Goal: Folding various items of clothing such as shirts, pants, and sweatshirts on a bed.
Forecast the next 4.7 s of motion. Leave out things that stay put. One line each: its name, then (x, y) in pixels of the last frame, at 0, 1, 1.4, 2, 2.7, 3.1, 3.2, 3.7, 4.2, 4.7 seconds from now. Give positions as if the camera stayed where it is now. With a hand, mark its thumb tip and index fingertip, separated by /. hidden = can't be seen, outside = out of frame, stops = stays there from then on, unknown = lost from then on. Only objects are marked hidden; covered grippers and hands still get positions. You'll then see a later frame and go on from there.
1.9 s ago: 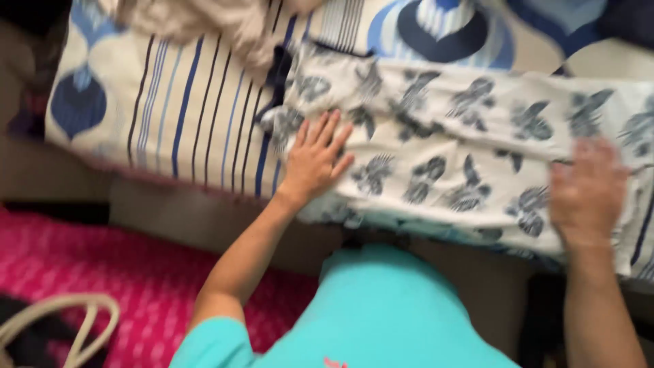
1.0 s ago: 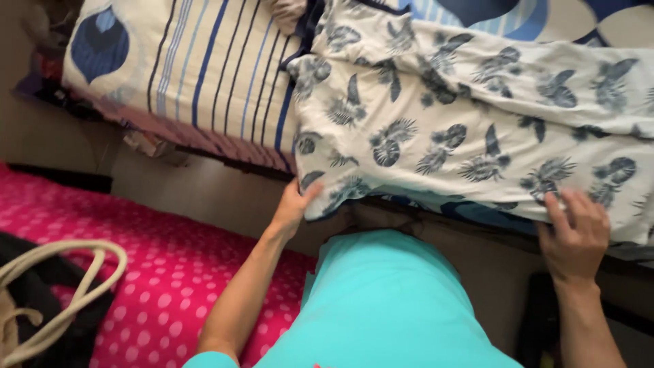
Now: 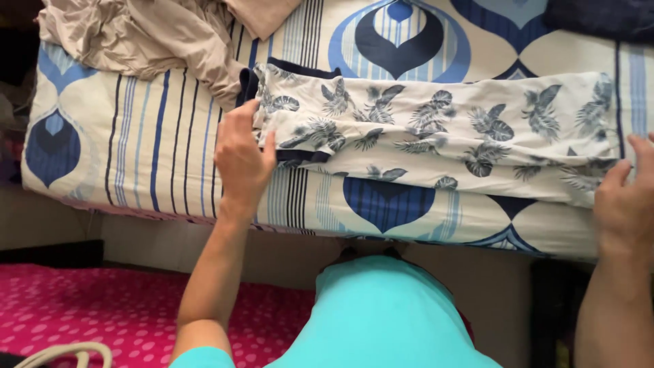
white leaf-print polo shirt: (429, 133) (430, 137) (399, 124) (402, 128) (368, 135) (377, 124) (377, 119) (316, 128) (305, 116) (330, 118)
left hand: (281, 133)/(266, 102) (414, 130)/(412, 92) (484, 177)/(492, 127) (584, 149)/(589, 114) (421, 162)/(398, 121) (479, 198)/(476, 146) (484, 195)/(485, 146) (361, 156)/(340, 118) (300, 123)/(287, 88) (318, 123)/(312, 89)
right hand: (620, 174)/(623, 152) (479, 126)/(489, 100) (565, 108)/(578, 83) (604, 142)/(585, 126) (406, 127)/(404, 98) (486, 106)/(511, 73) (490, 100)/(515, 70) (355, 37)/(342, 6) (306, 113)/(296, 87) (349, 128)/(350, 97)

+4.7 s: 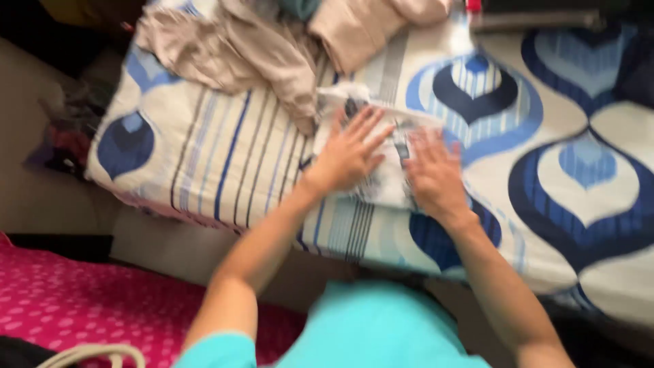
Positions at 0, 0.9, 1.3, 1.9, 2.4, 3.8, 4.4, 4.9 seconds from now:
white leaf-print polo shirt: (388, 148) (430, 87) (520, 103) (485, 173) (487, 166) outside outside outside
left hand: (375, 151)/(375, 118) (442, 65)/(456, 44) (439, 151)/(468, 147) (478, 162)/(481, 140) (442, 145)/(419, 113) outside outside (383, 98)/(371, 79)
right hand: (407, 162)/(412, 132) (487, 101)/(509, 90) (540, 192)/(538, 178) (544, 142)/(551, 127) (554, 148)/(567, 130) outside outside (411, 96)/(406, 80)

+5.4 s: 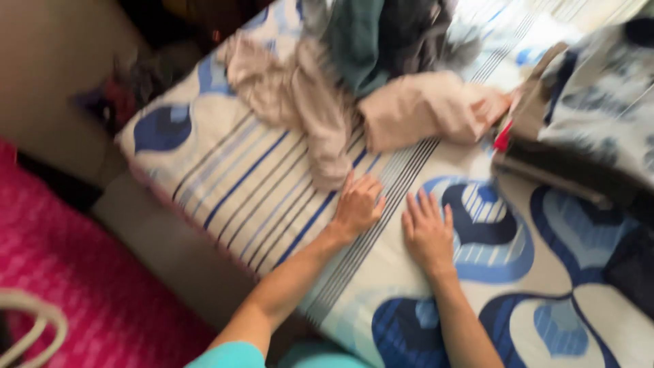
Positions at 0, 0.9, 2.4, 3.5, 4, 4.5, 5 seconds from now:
dark gray sweatpants: (414, 36) (428, 10) (500, 353) (499, 308) (488, 313) (480, 319) (482, 340)
left hand: (386, 198)/(386, 182) (424, 53)/(428, 50) (448, 300)/(450, 295) (364, 184)/(371, 172) (379, 251)/(403, 240) (381, 256)/(388, 224) (422, 266)/(441, 244)
right hand: (406, 216)/(413, 195) (421, 212)/(425, 195) (626, 356)/(607, 351) outside outside outside/(536, 352) outside

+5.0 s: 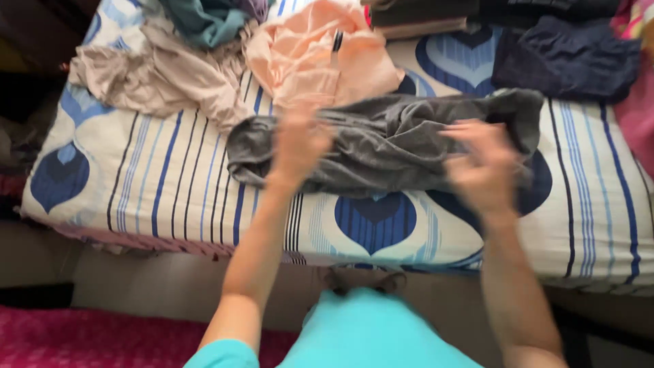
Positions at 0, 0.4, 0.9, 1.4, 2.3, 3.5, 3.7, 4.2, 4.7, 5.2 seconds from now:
dark gray sweatpants: (388, 143) (387, 163) (389, 166) (396, 176) (390, 166) (380, 138) (367, 140) (372, 143) (385, 143) (383, 139)
left hand: (325, 127)/(324, 98) (360, 172)/(354, 168) (395, 168)/(392, 141) (397, 169)/(395, 144) (383, 142)/(369, 115) (452, 143)/(447, 103) (450, 121)/(451, 84) (390, 73)/(409, 42) (338, 105)/(363, 79) (346, 90)/(355, 79)
right hand: (452, 157)/(446, 134) (419, 204)/(416, 198) (431, 166)/(447, 137) (434, 169)/(449, 142) (454, 149)/(474, 122) (518, 112)/(488, 95) (504, 121)/(470, 112) (501, 109)/(499, 94) (541, 100)/(537, 71) (536, 97)/(530, 74)

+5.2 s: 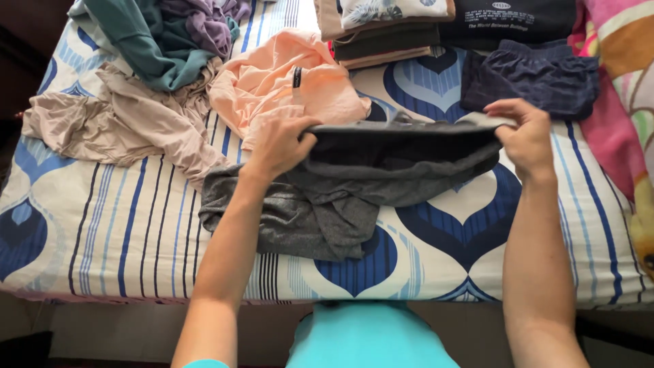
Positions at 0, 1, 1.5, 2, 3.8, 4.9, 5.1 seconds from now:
dark gray sweatpants: (353, 179) (365, 175) (357, 173) (364, 148) (368, 87) (371, 183) (371, 195)
left hand: (309, 135)/(318, 123) (293, 124)/(295, 126) (292, 113)/(274, 105) (337, 76)/(327, 69) outside (360, 156)/(340, 130) (363, 183)/(339, 157)
right hand: (500, 128)/(492, 106) (509, 134)/(517, 137) (508, 134)/(513, 131) (501, 82)/(519, 75) unknown

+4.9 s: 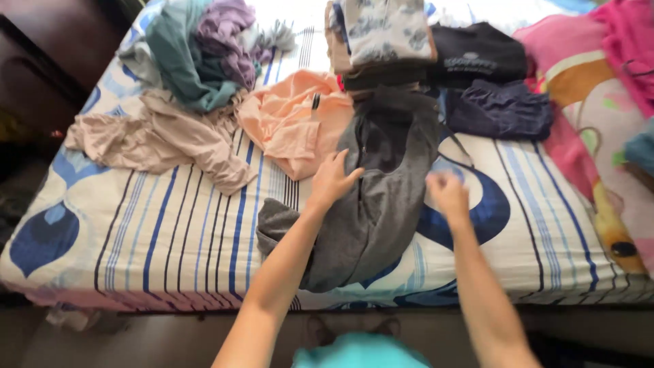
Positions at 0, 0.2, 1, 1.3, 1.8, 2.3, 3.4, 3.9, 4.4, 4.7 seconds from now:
dark gray sweatpants: (373, 194) (373, 205) (369, 180) (387, 168) (365, 161) (367, 159) (342, 193) (353, 186) (397, 192) (395, 193)
left hand: (363, 169)/(345, 147) (366, 194)/(343, 172) (380, 191)/(371, 176) (377, 142)/(378, 130) (324, 160)/(315, 145) (367, 213)/(377, 185) (258, 289)/(251, 280) (321, 207)/(298, 188) (332, 189)/(328, 185) (364, 164)/(357, 159)
right hand: (434, 170)/(439, 172) (402, 210)/(416, 209) (394, 205)/(393, 185) (416, 192)/(396, 178) (401, 174)/(409, 165) (376, 226)/(378, 196) (356, 183)/(350, 164) (401, 126)/(416, 106) (473, 134)/(493, 121) (465, 130)/(479, 124)

